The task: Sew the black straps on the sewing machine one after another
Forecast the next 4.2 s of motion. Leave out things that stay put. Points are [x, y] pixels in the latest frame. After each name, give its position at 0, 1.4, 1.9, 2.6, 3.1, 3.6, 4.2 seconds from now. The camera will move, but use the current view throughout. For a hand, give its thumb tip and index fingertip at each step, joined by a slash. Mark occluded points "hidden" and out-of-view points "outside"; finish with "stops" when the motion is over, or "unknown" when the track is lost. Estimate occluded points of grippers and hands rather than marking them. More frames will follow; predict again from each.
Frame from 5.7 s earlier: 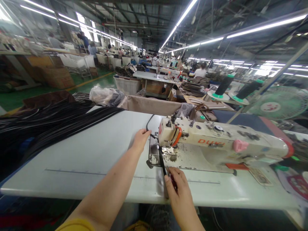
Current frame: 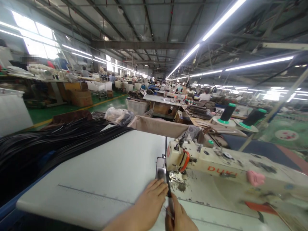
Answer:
black strap: [168, 182] [166, 144] [157, 145] [151, 150] [152, 159] [148, 164] [139, 166]
small thread snips: hidden [171, 220] [171, 222] [170, 223] [176, 220] [183, 225] outside
left hand: [163, 197]/[170, 188] [166, 168]/[171, 167] [163, 171]/[163, 171] [160, 175]/[163, 176] [168, 189]/[167, 184] [165, 204]/[167, 190] [169, 211]/[170, 199]

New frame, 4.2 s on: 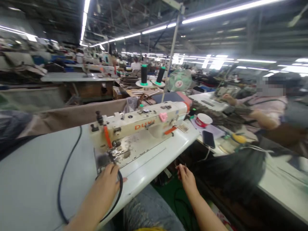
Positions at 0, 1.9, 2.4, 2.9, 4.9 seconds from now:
black strap: [64, 172] hidden hidden [120, 186] [99, 140]
small thread snips: [181, 167] [198, 180] [204, 172] [207, 162] [149, 167]
right hand: [180, 162]/[176, 169] [196, 174]/[195, 176] [200, 166]/[199, 170] [201, 155]/[196, 160] [138, 168]/[140, 162]

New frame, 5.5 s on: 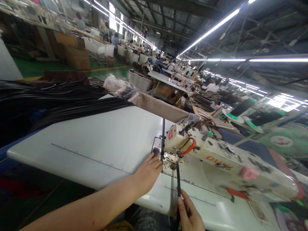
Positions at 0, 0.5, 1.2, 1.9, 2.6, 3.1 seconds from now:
black strap: [163, 137] [165, 132] [169, 126] [167, 128] [154, 126] [139, 129]
black strap: [179, 181] [174, 184] [162, 173] [161, 169] [163, 163] [163, 160]
small thread snips: [187, 208] [180, 208] [166, 198] [164, 189] [167, 185] [149, 166]
left hand: [158, 170]/[163, 166] [156, 161]/[162, 161] [164, 145]/[167, 137] [161, 143]/[164, 144] [156, 135]/[152, 137] [142, 147]/[138, 146]
right hand: [179, 197]/[177, 189] [174, 198]/[173, 188] [163, 191]/[161, 178] [162, 184]/[160, 174] [162, 178]/[161, 172] [151, 159]/[144, 164]

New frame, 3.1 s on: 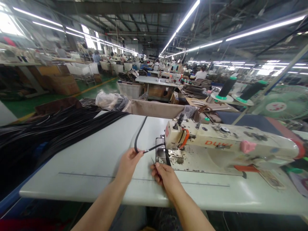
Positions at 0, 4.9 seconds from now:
small thread snips: [156, 167] [170, 180]
left hand: [144, 151]/[141, 152] [162, 171]/[170, 162]
right hand: [156, 160]/[151, 167] [174, 178]/[170, 165]

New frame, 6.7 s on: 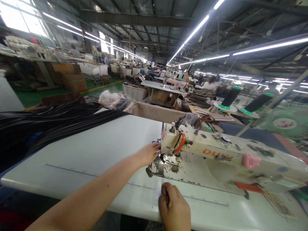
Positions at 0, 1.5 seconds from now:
black strap: [162, 128] [144, 134]
left hand: [158, 153]/[164, 152] [154, 162]/[157, 162]

